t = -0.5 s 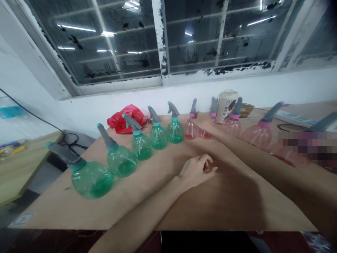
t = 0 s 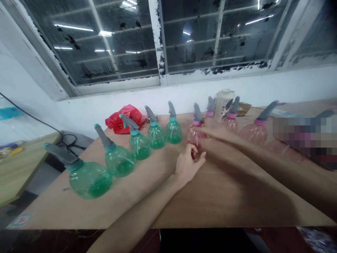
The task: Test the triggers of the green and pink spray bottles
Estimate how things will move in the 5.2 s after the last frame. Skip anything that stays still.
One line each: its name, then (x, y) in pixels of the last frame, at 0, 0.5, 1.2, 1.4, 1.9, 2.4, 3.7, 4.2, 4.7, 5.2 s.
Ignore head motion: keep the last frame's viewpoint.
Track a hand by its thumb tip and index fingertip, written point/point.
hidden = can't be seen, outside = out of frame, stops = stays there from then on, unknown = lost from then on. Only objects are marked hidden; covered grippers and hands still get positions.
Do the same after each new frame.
pink spray bottle: (196, 133) (216, 151) (221, 155) (225, 161) (218, 156) (214, 154) (213, 151) stops
left hand: (204, 155)/(198, 154) (222, 171)/(205, 146) (219, 173)/(208, 146) (215, 162)/(203, 139) (211, 141)/(210, 137) (213, 138)/(212, 135) (214, 137)/(213, 133) (213, 136)/(214, 134) (213, 135)/(214, 133) (213, 135)/(215, 131)
right hand: (193, 128)/(195, 128) (214, 157)/(210, 152) (224, 177)/(213, 144) (221, 191)/(210, 152) (204, 187)/(199, 150) (205, 185)/(196, 152) (204, 184)/(197, 152) (208, 183)/(197, 153) stops

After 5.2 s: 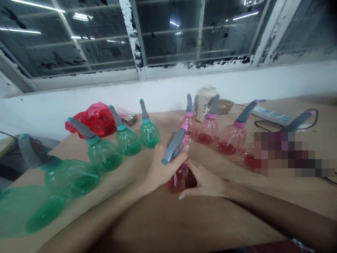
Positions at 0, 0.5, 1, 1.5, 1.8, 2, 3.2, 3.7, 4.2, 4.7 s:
pink spray bottle: (178, 171) (177, 172) (176, 173) (178, 171) (178, 172) (178, 172) (178, 172) (178, 172) (175, 171) (179, 160)
left hand: (186, 147)/(189, 141) (185, 147)/(186, 145) (188, 146)/(185, 145) (186, 146)/(185, 145) (186, 146)/(185, 144) (186, 147)/(186, 143) (187, 146)/(186, 145) (187, 146)/(187, 145) (187, 145)/(183, 146) (191, 140)/(180, 131)
right hand: (181, 201)/(173, 162) (182, 202)/(172, 163) (181, 203)/(172, 163) (182, 201)/(175, 161) (182, 200)/(175, 162) (182, 200)/(176, 162) (181, 199)/(175, 160) (182, 199)/(175, 162) (181, 199)/(175, 159) (170, 186)/(179, 153)

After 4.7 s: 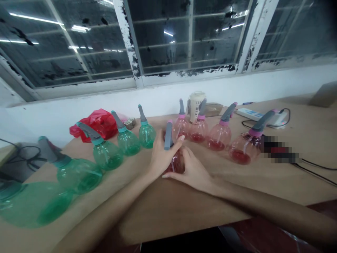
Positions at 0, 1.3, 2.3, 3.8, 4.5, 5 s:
pink spray bottle: (174, 156) (164, 128) stops
pink spray bottle: (182, 126) (182, 126) (181, 127) (185, 165) (175, 167) (176, 171)
left hand: (182, 137)/(173, 131) (163, 180)/(158, 168) (162, 178)/(158, 168) (197, 158)/(185, 135) (179, 150)/(183, 136) (182, 149)/(182, 148)
right hand: (166, 177)/(173, 150) (161, 137)/(170, 125) (181, 121)/(186, 115) (177, 189)/(179, 153) (175, 193)/(168, 154) (176, 196)/(171, 155)

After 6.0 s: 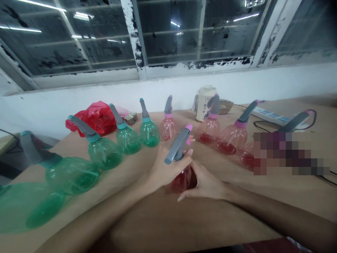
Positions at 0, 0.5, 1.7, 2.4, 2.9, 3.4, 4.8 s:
left hand: (191, 151)/(194, 142) (189, 152)/(191, 147) (189, 150)/(191, 140) (190, 149)/(185, 154) (189, 149)/(190, 142) (188, 149)/(189, 144) (191, 152)/(193, 144)
right hand: (181, 203)/(178, 153) (181, 203)/(177, 158) (192, 167)/(185, 154) (188, 159)/(182, 153) stops

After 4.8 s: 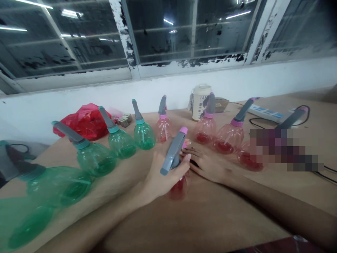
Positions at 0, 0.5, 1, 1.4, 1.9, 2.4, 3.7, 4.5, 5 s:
pink spray bottle: (177, 179) (177, 175) (176, 173) (181, 146) (183, 129) (184, 125) stops
pink spray bottle: (205, 127) (205, 127) (205, 127) (205, 127) (205, 127) (205, 127) (205, 140) (184, 167) (182, 166)
right hand: (186, 164)/(179, 156) (187, 164)/(179, 156) (188, 164)/(181, 156) (199, 146)/(196, 142) (191, 158)/(188, 154) (189, 160)/(187, 154) (186, 199)/(185, 199) (191, 207)/(196, 202) (190, 154)/(190, 150)

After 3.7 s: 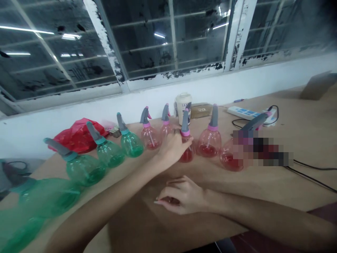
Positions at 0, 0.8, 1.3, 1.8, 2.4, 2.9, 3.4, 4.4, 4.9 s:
pink spray bottle: (185, 145) (161, 172) (160, 172) (158, 176) (153, 182) (149, 183) (147, 185) (149, 191) (149, 191)
left hand: (191, 138)/(186, 137) (173, 152)/(169, 138) (161, 149)/(165, 149) (165, 150)/(166, 151) (159, 156)/(155, 162) (155, 157)/(155, 157) (151, 158)/(151, 160) (156, 163)/(159, 161) unknown
right hand: (160, 202)/(161, 202) (162, 208)/(170, 204) (173, 160)/(174, 155) (172, 168)/(171, 158) stops

